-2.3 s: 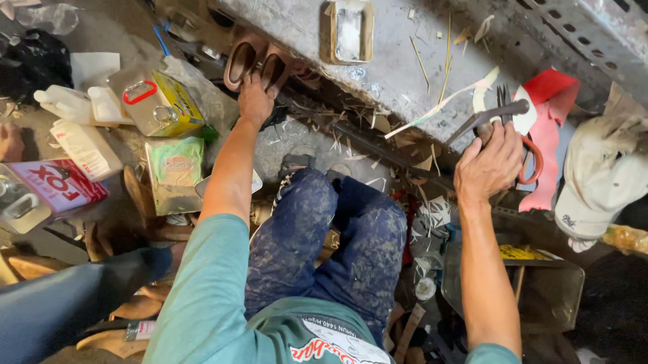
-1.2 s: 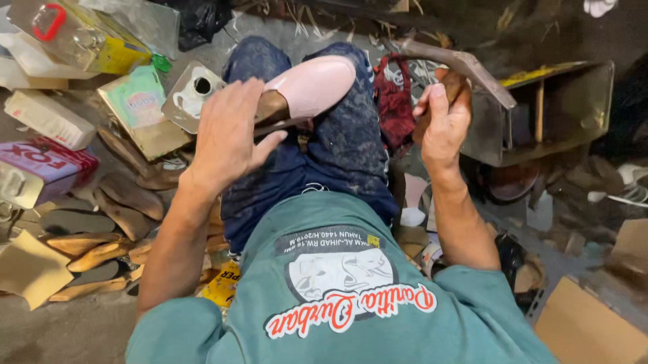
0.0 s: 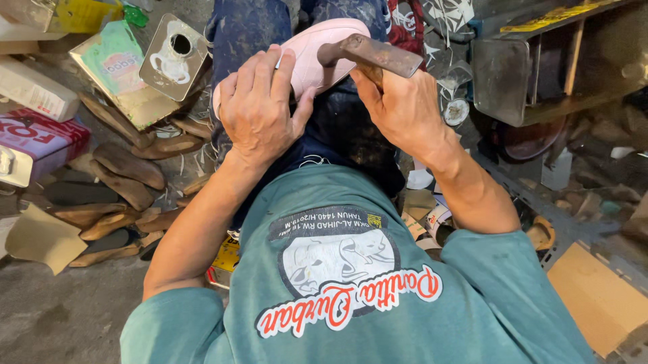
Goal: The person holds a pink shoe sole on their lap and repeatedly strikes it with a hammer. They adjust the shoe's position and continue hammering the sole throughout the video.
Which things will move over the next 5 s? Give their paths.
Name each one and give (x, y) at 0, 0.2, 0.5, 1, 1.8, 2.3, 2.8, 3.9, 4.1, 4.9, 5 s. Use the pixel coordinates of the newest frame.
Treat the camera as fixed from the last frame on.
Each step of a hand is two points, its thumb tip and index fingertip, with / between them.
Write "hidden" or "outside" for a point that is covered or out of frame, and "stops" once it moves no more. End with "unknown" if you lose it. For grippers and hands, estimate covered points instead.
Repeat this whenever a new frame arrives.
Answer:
cobbler's hammer with wooden handle: (371, 57) (373, 63) (374, 83) (380, 47) (380, 66) (377, 54) (371, 105) (379, 72) (378, 83) (402, 57) (434, 64)
pink shoe on wooden last: (292, 63) (293, 63) (295, 64) (303, 66) (308, 60) (306, 60) (307, 59) (309, 66) stops
left hand: (313, 86)/(289, 54) (312, 86)/(289, 52) (309, 83)/(289, 50) (316, 79)/(297, 48) (316, 75)/(298, 44) (310, 67)/(300, 44) (303, 55)/(293, 45) (307, 63)/(296, 52) (307, 62)/(296, 52) (314, 66)/(299, 54) (312, 66)/(297, 52)
right hand: (358, 75)/(358, 46) (362, 79)/(368, 52) (361, 94)/(363, 70) (364, 65)/(375, 78) (362, 83)/(378, 93) (359, 77)/(372, 73) (355, 114)/(365, 105) (365, 83)/(384, 67) (364, 94)/(380, 83) (387, 72)/(395, 69) (402, 72)/(429, 53)

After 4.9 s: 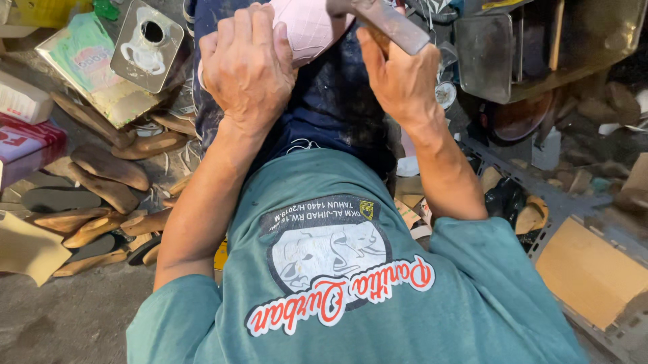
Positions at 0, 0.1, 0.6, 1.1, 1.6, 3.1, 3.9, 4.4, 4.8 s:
cobbler's hammer with wooden handle: (379, 18) (412, 21) (423, 5) outside (358, 4) (373, 46) (487, 20) (417, 36) (450, 21)
pink shoe on wooden last: (286, 32) (280, 31) (276, 33) (274, 33) (276, 37) (261, 45) (292, 46) stops
left hand: (283, 26)/(268, 17) (281, 26)/(265, 15) (283, 33)/(268, 15) (287, 43)/(268, 16) (283, 38)/(268, 17) (326, 46)/(303, 18) (357, 50)/(342, 20) (356, 53)/(340, 31) (364, 46)/(339, 31)
right hand: (364, 34)/(373, 34) (380, 32)/(406, 9) (383, 12)/outside outside/(384, 5) (350, 19)/(359, 3) (351, 59)/(360, 43) (442, 27)/(457, 43) (395, 46)/(398, 33) (425, 35)/(437, 29)

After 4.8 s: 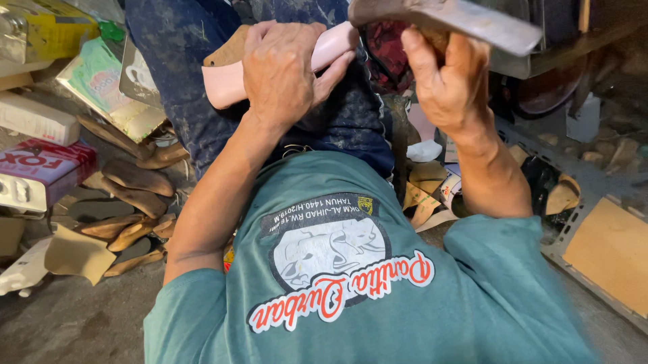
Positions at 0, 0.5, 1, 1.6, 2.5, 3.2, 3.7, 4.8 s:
cobbler's hammer with wooden handle: (437, 18) (451, 6) (448, 5) (452, 89) (419, 20) (344, 124) (347, 105) (361, 64)
pink shoe on wooden last: (278, 63) (283, 63) (286, 64) (264, 97) (257, 101) (241, 102) (231, 106) (224, 102)
left hand: (350, 53)/(322, 41) (352, 55)/(326, 35) (348, 66)/(324, 36) (304, 123)/(283, 76) (293, 131)/(273, 84) (278, 130)/(261, 84) (265, 136)/(251, 85) (240, 135)/(234, 84)
right hand: (410, 38)/(425, 26) (426, 20)/(445, 26) (427, 21)/(424, 45) (411, 109)/(426, 102) (357, 48)/(396, 45) (312, 137)/(316, 116) (318, 130)/(320, 100) (331, 96)/(361, 106)

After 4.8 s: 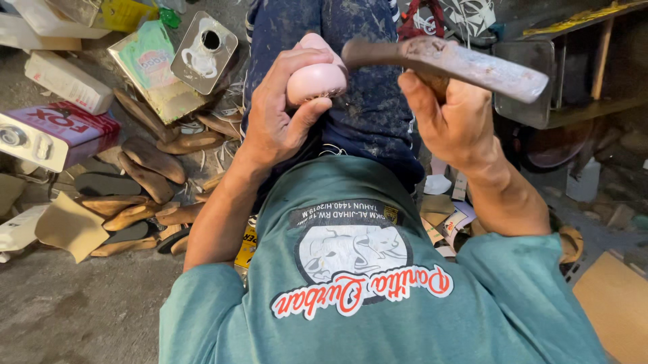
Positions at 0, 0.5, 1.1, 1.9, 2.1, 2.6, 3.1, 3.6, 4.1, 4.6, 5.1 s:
cobbler's hammer with wooden handle: (437, 63) (399, 56) (402, 70) (384, 54) (443, 56) (512, 59) (466, 51) (494, 31) (518, 36) (475, 74) (478, 44)
pink shoe on wooden last: (316, 71) (320, 72) (294, 67) (278, 61) (306, 57) (336, 60) (334, 57) (336, 57) (360, 57) stops
left hand: (326, 101)/(325, 59) (334, 109)/(327, 64) (293, 98)/(297, 57) (249, 83)/(262, 42) (351, 81)/(323, 33) (403, 66)/(383, 40) (397, 65)/(380, 40) (400, 61)/(381, 42) (397, 77)/(400, 37) (396, 77)/(395, 53) (398, 76)/(391, 54)
right hand: (407, 85)/(423, 104) (367, 82)/(375, 61) (375, 97)/(387, 70) (363, 70)/(373, 100) (424, 69)/(424, 72) (485, 70)/(481, 78) (438, 70)/(478, 58) (471, 46)/(459, 65) (491, 48)/(482, 69) (448, 84)/(443, 70) (453, 59)/(449, 42)

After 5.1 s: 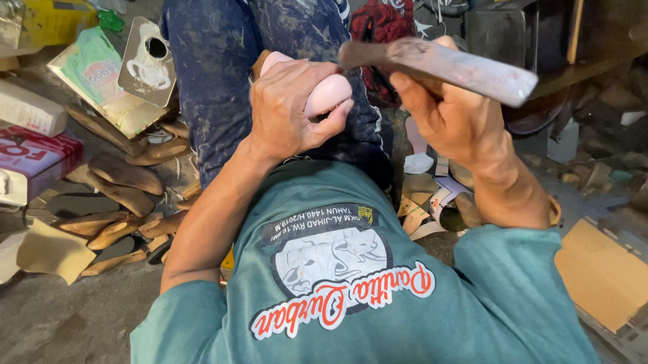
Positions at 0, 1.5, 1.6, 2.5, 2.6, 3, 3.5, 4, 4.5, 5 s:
cobbler's hammer with wooden handle: (425, 63) (372, 130) (398, 123) (317, 118) (314, 103) (311, 109) (277, 107) (285, 92) (304, 94) (452, 50)
pink shoe on wooden last: (304, 85) (270, 114) (257, 112) (228, 107) (215, 109) (222, 105) (207, 105) (203, 101) (201, 102) (266, 80)
left hand: (347, 98)/(337, 75) (294, 159)/(286, 117) (276, 152)/(271, 114) (210, 147)/(218, 102) (187, 149)/(199, 102) (197, 146)/(209, 102) (165, 146)/(183, 98) (126, 130)/(144, 94) (118, 131)/(137, 96) (334, 117)/(268, 40)
right hand: (399, 84)/(396, 58) (333, 143)/(334, 123) (345, 142)/(351, 124) (288, 132)/(291, 114) (291, 123)/(284, 96) (291, 130)/(302, 113) (258, 133)/(253, 109) (272, 114)/(288, 85) (291, 111)/(309, 85) (433, 62)/(426, 77)

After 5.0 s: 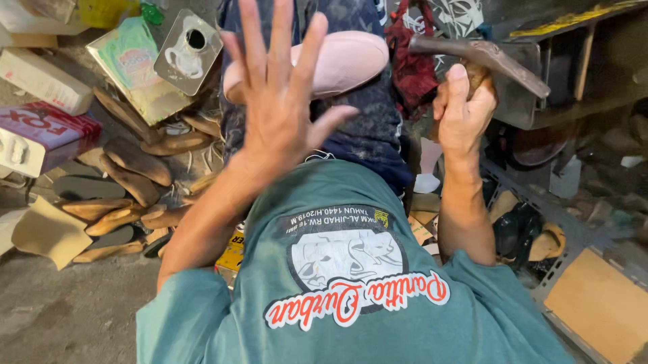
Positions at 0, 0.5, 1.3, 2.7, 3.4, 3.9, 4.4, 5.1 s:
cobbler's hammer with wooden handle: (478, 59) (460, 66) (404, 33) (448, 73) (394, 142) (391, 139) (396, 125) (438, 96)
pink shoe on wooden last: (306, 67) (323, 68) (313, 64) (294, 81) outside outside hidden hidden
pink shoe on wooden last: hidden hidden hidden hidden outside outside outside (328, 61)
left hand: (363, 109)/(319, 25) (317, 99)/(315, 43) (327, 86)/(303, 48) (293, 106)/(274, 67) outside outside (156, 39)/(137, 3) (348, 87)/(328, 56)
right hand: (460, 68)/(451, 83) (440, 76)/(438, 84) (396, 64)/(383, 47) (417, 86)/(430, 110) (384, 149)/(404, 165) (383, 148)/(408, 160) (378, 134)/(380, 150) (421, 108)/(418, 95)

